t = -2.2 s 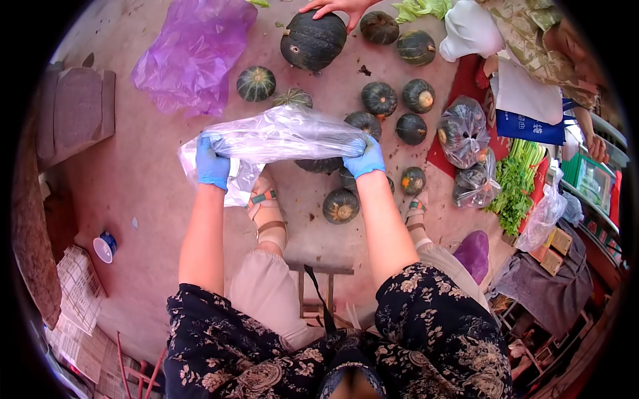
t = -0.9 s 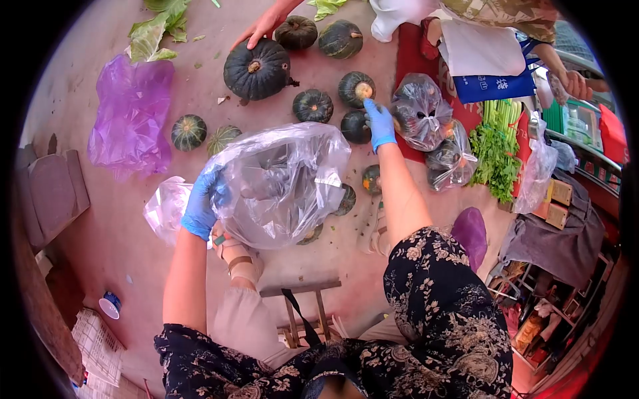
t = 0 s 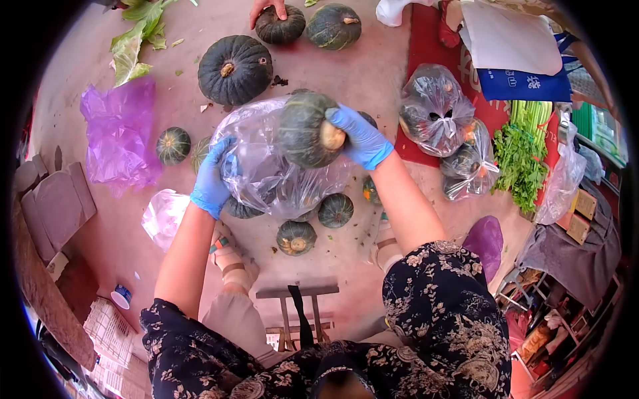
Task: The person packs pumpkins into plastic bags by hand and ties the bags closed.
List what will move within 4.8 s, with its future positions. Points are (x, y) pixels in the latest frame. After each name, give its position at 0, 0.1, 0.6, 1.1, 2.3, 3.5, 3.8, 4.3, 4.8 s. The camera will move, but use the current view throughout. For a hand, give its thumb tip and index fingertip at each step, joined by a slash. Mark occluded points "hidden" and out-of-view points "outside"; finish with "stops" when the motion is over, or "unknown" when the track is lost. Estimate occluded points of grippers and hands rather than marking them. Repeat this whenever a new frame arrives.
clear plastic bag: (275, 165) (287, 164) (272, 131) (255, 123) (281, 64) (311, 131) (310, 156) (399, 108) (429, 86)
green pumpkin with pale knob: (310, 130) (279, 161) (251, 130) (247, 132) (275, 68) hidden hidden hidden hidden
medium-large grey-green pumpkin: (245, 199) (245, 199) (245, 199) (238, 197) (255, 135) hidden hidden hidden hidden
left hand: (225, 142)/(233, 139) (224, 147)/(234, 143) (201, 108)/(214, 101) (189, 138)/(202, 125) (207, 157)/(219, 133) (221, 104)/(233, 108) (195, 108)/(210, 100) (352, 6)/(371, 19) (387, 8)/(405, 18)
right hand: (330, 110)/(308, 105) (278, 147)/(275, 135) (241, 131)/(257, 91) (240, 206)/(270, 167) (302, 127)/(277, 115) (387, 75)/(367, 85) (423, 86)/(412, 94) (448, 68)/(438, 56) (468, 86)/(465, 67)

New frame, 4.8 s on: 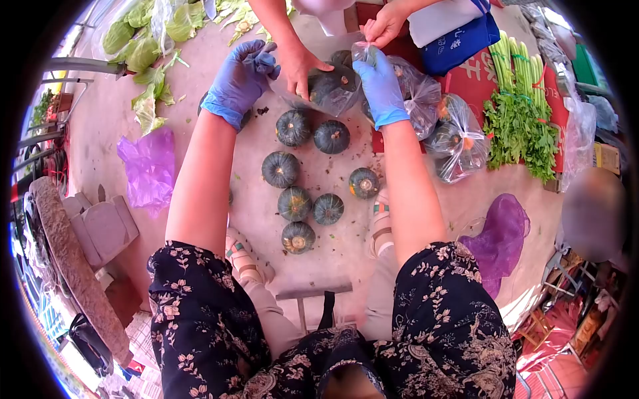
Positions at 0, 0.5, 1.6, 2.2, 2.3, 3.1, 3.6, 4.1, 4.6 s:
clear plastic bag: (319, 80) (326, 70) (321, 58) (327, 72) (327, 73) (323, 73) (328, 73) (330, 71) (348, 76)
green pumpkin with pale knob: hidden hidden (293, 83) (299, 93) (297, 96) (295, 95) (297, 96) hidden hidden
small dark green pumpkin: (332, 137) (329, 138) (214, 70) stops
left hand: (257, 48)/(276, 45) (270, 69)/(287, 64) (265, 65)/(279, 63) (259, 84)/(281, 71) (270, 87)/(286, 80) (269, 101)/(268, 113) (269, 103)/(267, 113) (274, 89)/(283, 84) (328, 56)/(330, 53)
right hand: (354, 63)/(355, 48) (328, 151)/(324, 123) (293, 124)/(297, 113) (327, 154)/(321, 154) (320, 155)/(314, 154) (327, 149)/(320, 149) (314, 117)/(311, 101) (324, 120)/(323, 119) (345, 112)/(343, 108)

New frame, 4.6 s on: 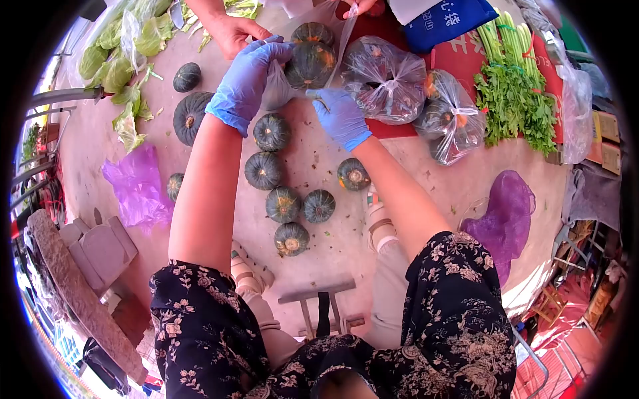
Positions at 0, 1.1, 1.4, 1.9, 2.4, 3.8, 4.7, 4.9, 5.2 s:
clear plastic bag: (308, 60) (241, 76) stops
small pumpkin with orange patch: (353, 175) (299, 161) (288, 155) (294, 156) (294, 156) (292, 156) (296, 160) stops
small pumpkin with tan ring: (291, 239) (287, 235) (272, 236) (263, 227) (237, 214) stops
small grey-green pumpkin: (318, 205) (318, 205) (318, 205) (315, 209) (310, 191) (317, 189) stops
left hand: (283, 43)/(287, 39) (287, 255)/(292, 255) (259, 247)/(264, 244) (279, 241)/(280, 237) (259, 210)/(257, 200) (259, 172)/(249, 169) (259, 171)/(250, 169) (259, 169)/(250, 167) (234, 179)/(222, 168)
right hand: (317, 101)/(315, 97) (295, 174)/(301, 140) (285, 168)/(293, 136) (320, 211)/(300, 202) (300, 189)/(290, 168) (289, 165)/(295, 135) (262, 140)/(268, 130) (271, 152)/(275, 134) (268, 172)/(262, 151)

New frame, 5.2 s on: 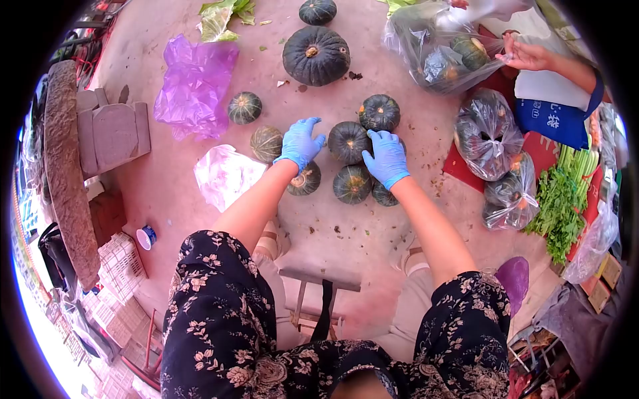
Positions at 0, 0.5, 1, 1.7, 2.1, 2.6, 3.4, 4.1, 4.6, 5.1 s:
small dark green pumpkin: (318, 11) (318, 11) (318, 11) (320, 7) (325, 18) (377, 55) (370, 78) stops
small striped pumpkin: (245, 108) (246, 102) (288, 98) (309, 111) stops
left hand: (323, 137)/(315, 118) (259, 104)/(235, 93) (284, 79)/(281, 72) (329, 63)/(309, 28) (330, 66)/(310, 30) (333, 64)/(313, 30) (319, 77)/(319, 55) (353, 91)/(351, 78) (229, 153)/(227, 139) (250, 183)/(245, 180)
right hand: (365, 151)/(371, 130) (338, 93)/(351, 79) (319, 36)/(339, 35) (325, 17)/outside (337, 26)/(320, 6) (382, 46)/(381, 51) (385, 85)/(395, 69) (415, 98)/(423, 100) (366, 134)/(385, 108) (294, 205)/(303, 191)

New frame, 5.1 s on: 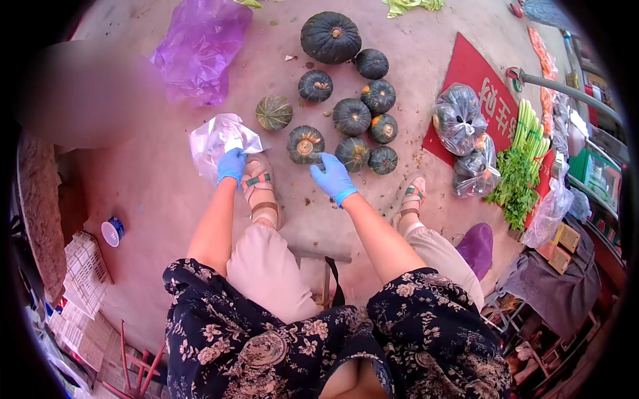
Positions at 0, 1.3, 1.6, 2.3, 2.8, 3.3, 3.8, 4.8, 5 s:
clear plastic bag: (224, 145) (392, 129) (414, 135) (486, 119) (512, 138) (404, 178) (397, 202) (379, 180) (401, 178)
clear plastic bag: (224, 148) (426, 220) (441, 208) (353, 167) (247, 170) (270, 365) stops
left hand: (247, 154)/(239, 152) (307, 132)/(327, 126) (412, 199)/(409, 182) (314, 129)/(293, 122) (206, 174)/(200, 166) (388, 203)/(364, 114) (414, 156)/(396, 124) (383, 161)/(358, 119) (432, 204)/(461, 97)
right hand: (312, 168)/(317, 156) (493, 176)/(477, 176) (466, 155)/(457, 141) (534, 149)/(518, 142) (555, 163)/(559, 154) (469, 171)/(459, 149) (445, 227)/(435, 209) (511, 181)/(501, 161) (492, 161)/(483, 149)

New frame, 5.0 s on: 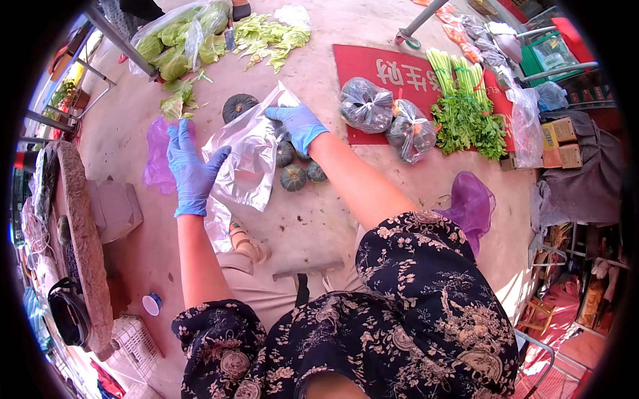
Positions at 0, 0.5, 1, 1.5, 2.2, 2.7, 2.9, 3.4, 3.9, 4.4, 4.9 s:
clear plastic bag: (248, 155) (240, 135) (243, 147) (252, 138) (252, 129) (251, 158) (247, 165) (237, 129) (230, 192) (202, 163) (197, 154)
left hand: (227, 148)/(184, 120) (214, 140)/(222, 135) (194, 132)/(212, 134) (196, 137)/(180, 134) (178, 156)/(173, 156) (261, 154)/(223, 104) (196, 147)/(198, 132) (213, 154)/(205, 152) (194, 169)/(199, 173) (154, 176)/(159, 177) (177, 160)/(182, 161)
right hand: (267, 111)/(263, 111) (285, 85)/(287, 97) (274, 109)/(267, 86) (258, 121)/(260, 126) (317, 78)/(312, 77) (252, 110)/(252, 106) (249, 124)/(251, 112) (283, 108)/(283, 104) (256, 186)/(258, 185) (246, 121)/(245, 124) (243, 106)/(254, 112)

